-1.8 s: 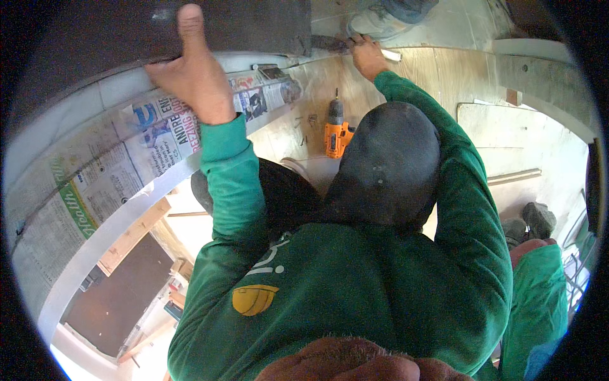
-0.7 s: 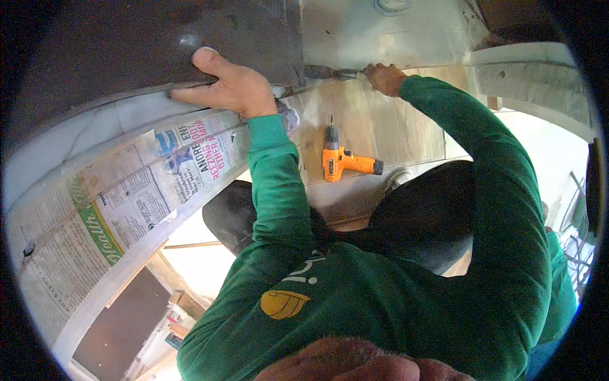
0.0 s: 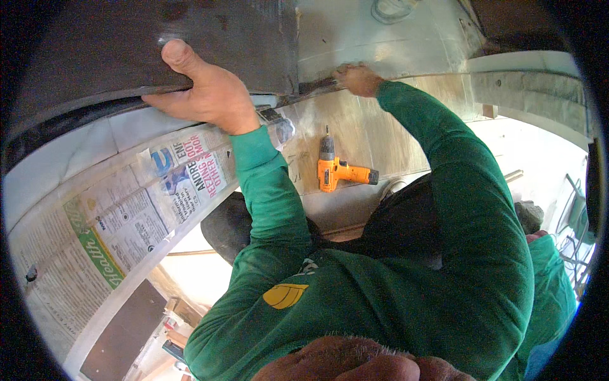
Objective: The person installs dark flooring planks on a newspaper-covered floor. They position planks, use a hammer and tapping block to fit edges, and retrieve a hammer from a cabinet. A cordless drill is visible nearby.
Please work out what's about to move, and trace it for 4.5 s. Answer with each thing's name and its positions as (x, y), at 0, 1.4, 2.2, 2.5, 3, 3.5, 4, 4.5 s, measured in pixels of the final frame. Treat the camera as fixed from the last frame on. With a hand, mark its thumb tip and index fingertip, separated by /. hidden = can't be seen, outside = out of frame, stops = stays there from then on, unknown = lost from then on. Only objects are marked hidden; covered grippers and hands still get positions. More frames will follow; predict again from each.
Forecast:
chisel with pale handle: (333, 82) (317, 80) (309, 83) stops
dark brown door panel: (138, 50) (121, 79) (78, 107) (78, 107) (139, 62) (140, 48) (113, 57) (102, 35)
left hand: (173, 43)/(144, 76) (162, 67)/(137, 106) (184, 97)/(124, 100) (279, 103)/(288, 74) (261, 98)/(271, 85) (261, 93)/(271, 79) (238, 97)/(250, 85) (226, 90)/(244, 76)
right hand: (339, 86)/(336, 74) (291, 79)/(300, 77) (280, 106)/(274, 110) (288, 96)/(283, 96) (279, 97)/(275, 94) (274, 120)/(273, 119) (275, 148)/(275, 146) (268, 143)/(268, 140)

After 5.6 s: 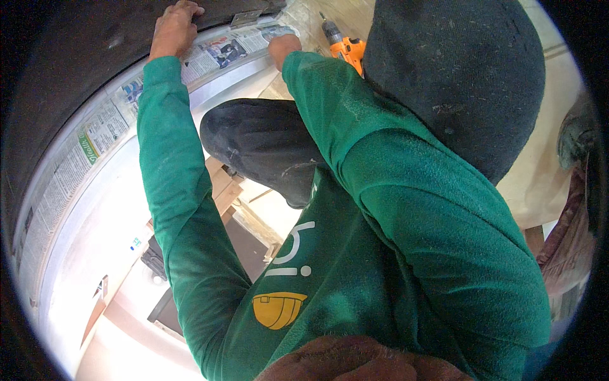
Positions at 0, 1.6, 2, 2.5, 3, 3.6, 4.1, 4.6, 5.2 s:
dark brown door panel: (81, 52) (84, 64) (89, 58) (106, 71) (109, 61) (100, 63) (103, 58) (77, 101) (77, 101)
left hand: (189, 26)/(199, 10) (189, 36)/(190, 24) (154, 39)/(146, 66) (153, 27)/(177, 32) (151, 26)/(172, 35) (141, 28)/(162, 37) (142, 35)/(163, 42) (257, 15)/(260, 15) (255, 20)/(259, 17)
right hand: (274, 45)/(275, 47) (272, 54)/(275, 59) (295, 39)/(297, 35) outside outside outside outside outside outside

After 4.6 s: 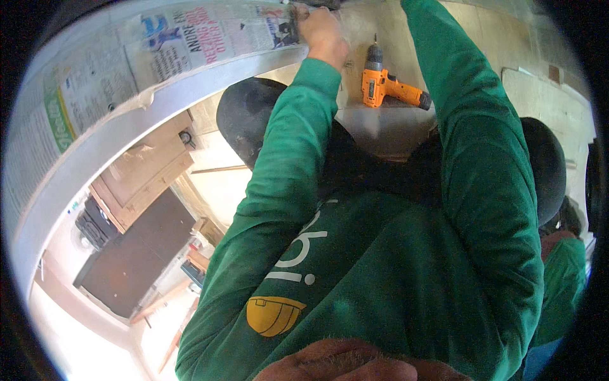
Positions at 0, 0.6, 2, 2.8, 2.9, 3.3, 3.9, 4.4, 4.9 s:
left hand: (319, 4)/(323, 6) (309, 5)/(315, 5) outside outside outside outside (314, 50)/(307, 4) (353, 64)/(354, 21) (342, 46)/(332, 19)
right hand: outside outside outside outside outside outside (481, 135)/(498, 129) (467, 163)/(470, 153) (477, 114)/(477, 109)

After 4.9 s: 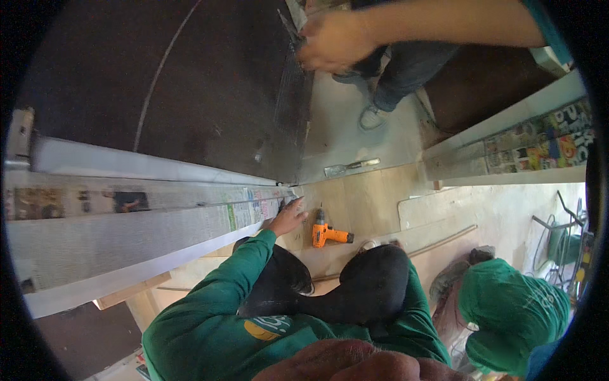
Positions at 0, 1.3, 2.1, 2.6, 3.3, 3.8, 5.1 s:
left hand: (301, 217)/(296, 200) (181, 337)/(167, 310) outside unknown
right hand: (379, 239)/(380, 236) (346, 300)/(352, 294) (286, 265)/(302, 260) (237, 318)/(249, 310) (233, 333)/(239, 317) (168, 330)/(174, 324) (133, 318)/(138, 311)

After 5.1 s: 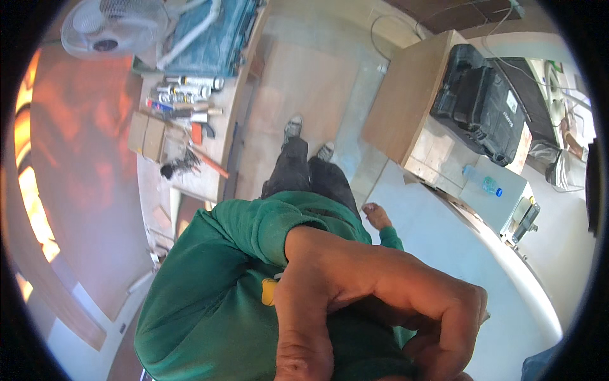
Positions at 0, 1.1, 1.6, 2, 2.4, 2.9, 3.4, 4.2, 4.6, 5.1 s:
left hand: (270, 376)/outside outside outside outside outside outside outside outside outside outside
right hand: (363, 206)/(364, 207) (322, 220)/(320, 220) (287, 235)/(285, 229) (276, 274)/(274, 265) (267, 288)/(264, 280) (273, 309)/(269, 302) (273, 326)/(270, 319) (295, 357)/(294, 352) (300, 367)/(299, 365) (304, 378)/(302, 375)

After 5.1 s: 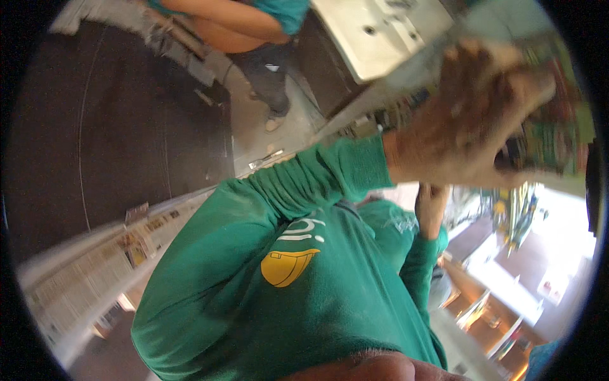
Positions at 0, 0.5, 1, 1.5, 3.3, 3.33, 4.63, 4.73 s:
left hand: (521, 177)/(545, 84) (258, 135)/(242, 117) (288, 128)/(300, 114) (238, 51)/(270, 81) (103, 46)/outside (99, 49)/outside (144, 63)/(174, 39) (138, 59)/(167, 34)
right hand: (422, 172)/(421, 171) (419, 163)/(417, 172) (433, 178)/(429, 177) (392, 195)/(396, 192) (274, 88)/(278, 92) (271, 90)/(276, 93) (223, 62)/(225, 67) (226, 49)/(227, 54)

